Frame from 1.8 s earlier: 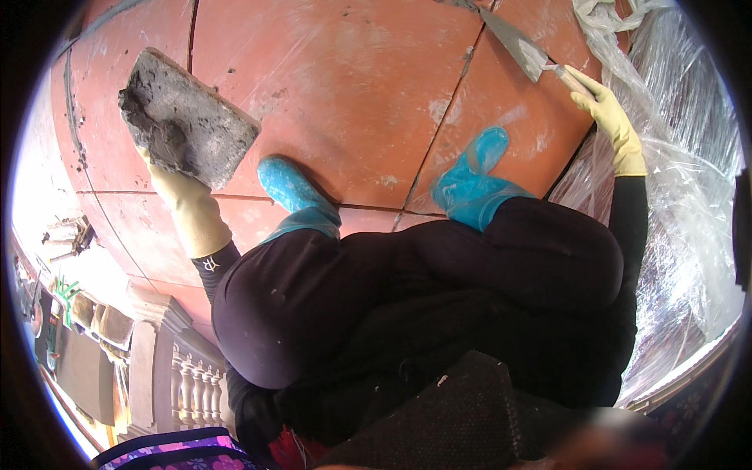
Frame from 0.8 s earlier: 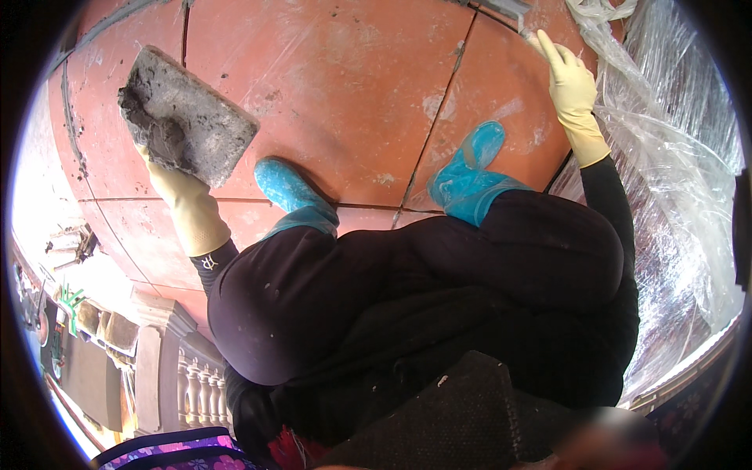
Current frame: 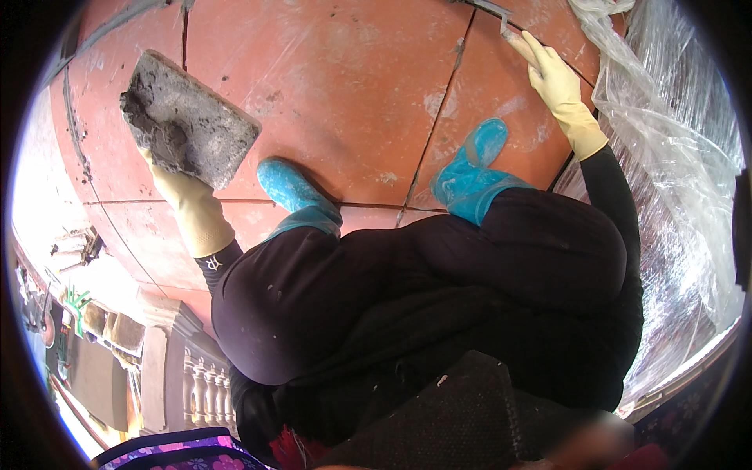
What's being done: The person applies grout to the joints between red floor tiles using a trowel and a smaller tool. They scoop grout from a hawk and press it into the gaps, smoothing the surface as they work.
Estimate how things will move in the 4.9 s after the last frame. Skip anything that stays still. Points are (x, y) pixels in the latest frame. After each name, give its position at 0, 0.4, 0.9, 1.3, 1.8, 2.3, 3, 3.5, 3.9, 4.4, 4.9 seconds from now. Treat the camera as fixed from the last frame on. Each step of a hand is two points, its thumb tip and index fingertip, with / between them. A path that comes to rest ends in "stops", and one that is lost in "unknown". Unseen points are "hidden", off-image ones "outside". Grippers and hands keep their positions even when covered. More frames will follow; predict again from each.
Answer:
rectangular grout hawk: (189, 119) (188, 120) (188, 120) (187, 121) (185, 123) (183, 125) stops
pointed trowel with wooden handle: (497, 11) (497, 5) (487, 2) (473, 4) (457, 2) (460, 4) outside outside (494, 19) (508, 35) (458, 3)
right hand: (533, 70)/(525, 34) (527, 64)/(522, 27) (521, 58)/(514, 22) (514, 64)/(504, 26) (496, 60)/(487, 22) (495, 48)/(487, 10) outside (505, 21)/(493, 9) (539, 41)/(533, 36) (552, 63)/(549, 61) (514, 19)/(505, 17)

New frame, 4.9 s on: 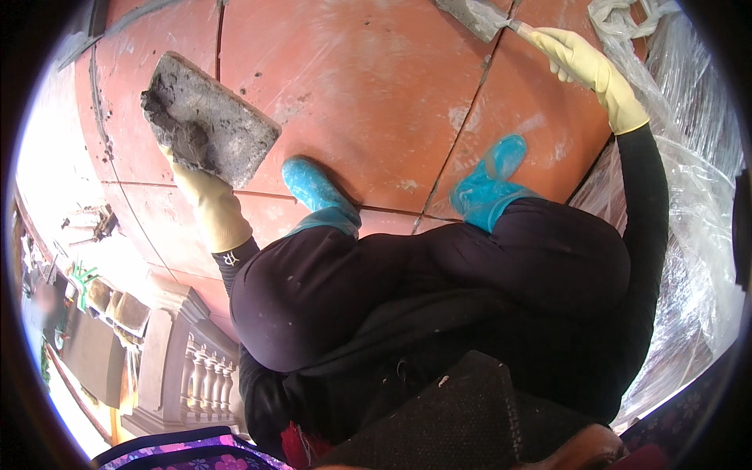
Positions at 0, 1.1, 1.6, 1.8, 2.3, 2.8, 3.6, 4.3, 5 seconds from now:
rectangular grout hawk: (208, 120) (214, 119) (213, 119) (212, 119) (211, 119) (216, 112) (210, 122) (210, 118) (255, 82)
pointed trowel with wooden handle: (486, 18) outside outside outside (468, 1) (421, 2) (483, 14) (528, 47) (465, 39)
left hand: (167, 125)/(178, 113) (160, 141)/(180, 117) (161, 140)/(181, 117) (162, 138)/(181, 116) (160, 123)/(178, 99) (155, 94)/(178, 69) (151, 106)/(170, 85) (150, 102)/(169, 78) (197, 102)/(216, 75)
right hand: (540, 38)/(531, 35) outside outside outside (519, 25)/(512, 6) outside (532, 37)/(529, 20) (573, 77)/(568, 57) (511, 66)/(504, 38)

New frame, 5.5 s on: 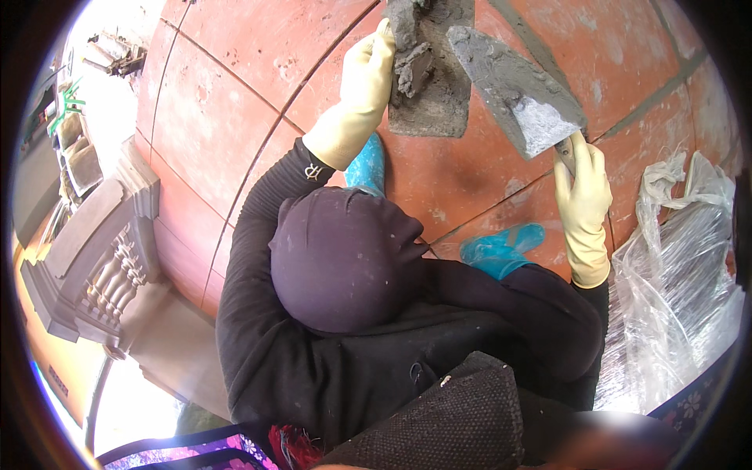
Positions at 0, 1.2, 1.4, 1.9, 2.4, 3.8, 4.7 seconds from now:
rectangular grout hawk: (430, 59) (467, 118) (469, 119) (432, 88) (427, 88) (423, 89) (422, 82)
pointed trowel with wooden handle: (538, 114) (540, 129) (566, 143) (607, 178) (605, 178) (613, 185) (602, 188)
left hand: (387, 26)/(407, 38) (452, 71)/(462, 81) (442, 73)/(457, 83) (398, 46)/(411, 52) (394, 46)/(402, 47) (386, 44)/(395, 50) (386, 40)/(393, 39)
right hand: (562, 161)/(573, 128) (541, 160)/(544, 136) (547, 179)/(550, 159) (617, 213)/(626, 195) (625, 218)/(631, 197) (626, 230)/(627, 202) (610, 225)/(618, 203)

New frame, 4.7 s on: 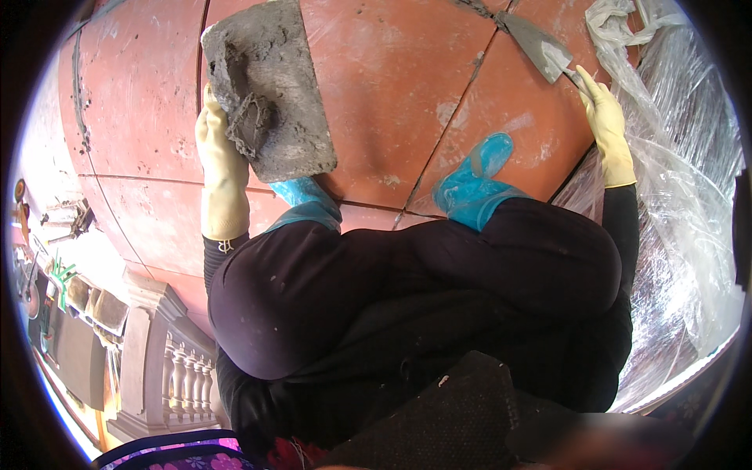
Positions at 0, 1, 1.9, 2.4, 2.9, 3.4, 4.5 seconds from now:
pointed trowel with wooden handle: (550, 58) (554, 65) (545, 42) (538, 48) (540, 42) (538, 35) (515, 20)
right hand: (581, 94)/(576, 66) (580, 100)/(585, 78) (557, 84)/(558, 61) (547, 86)/(547, 62) (541, 83)/(545, 58) (540, 76)/(544, 51) (524, 54)/(522, 26)

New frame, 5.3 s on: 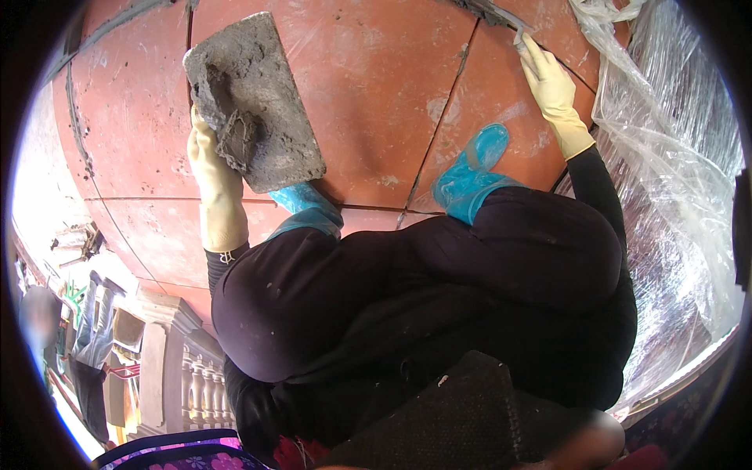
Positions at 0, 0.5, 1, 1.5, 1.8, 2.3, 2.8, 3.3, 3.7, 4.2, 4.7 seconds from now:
pointed trowel with wooden handle: (512, 22) (514, 30) (528, 23) (515, 21) (510, 21) (512, 21) (511, 20) (509, 21) (517, 24) (512, 22) (508, 21)

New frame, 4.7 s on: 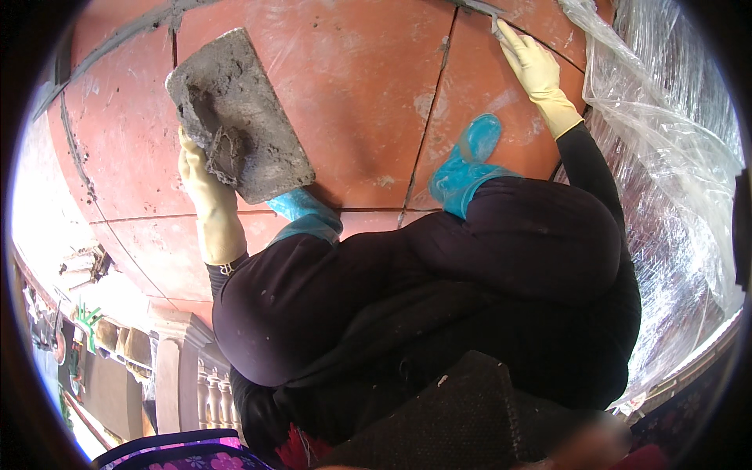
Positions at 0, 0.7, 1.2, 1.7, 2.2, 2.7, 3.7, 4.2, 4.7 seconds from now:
pointed trowel with wooden handle: (488, 9) (490, 10) (491, 11) (509, 9) (502, 13) (497, 15) (486, 10) (476, 5) (471, 5)
right hand: (505, 48)/(498, 23) (505, 47)/(499, 22) (505, 48)/(499, 23) (514, 47)/(513, 21) (511, 50)/(507, 25) (509, 52)/(504, 27) (502, 45)/(495, 21) (486, 36)/(479, 9) (487, 40)/(478, 14)

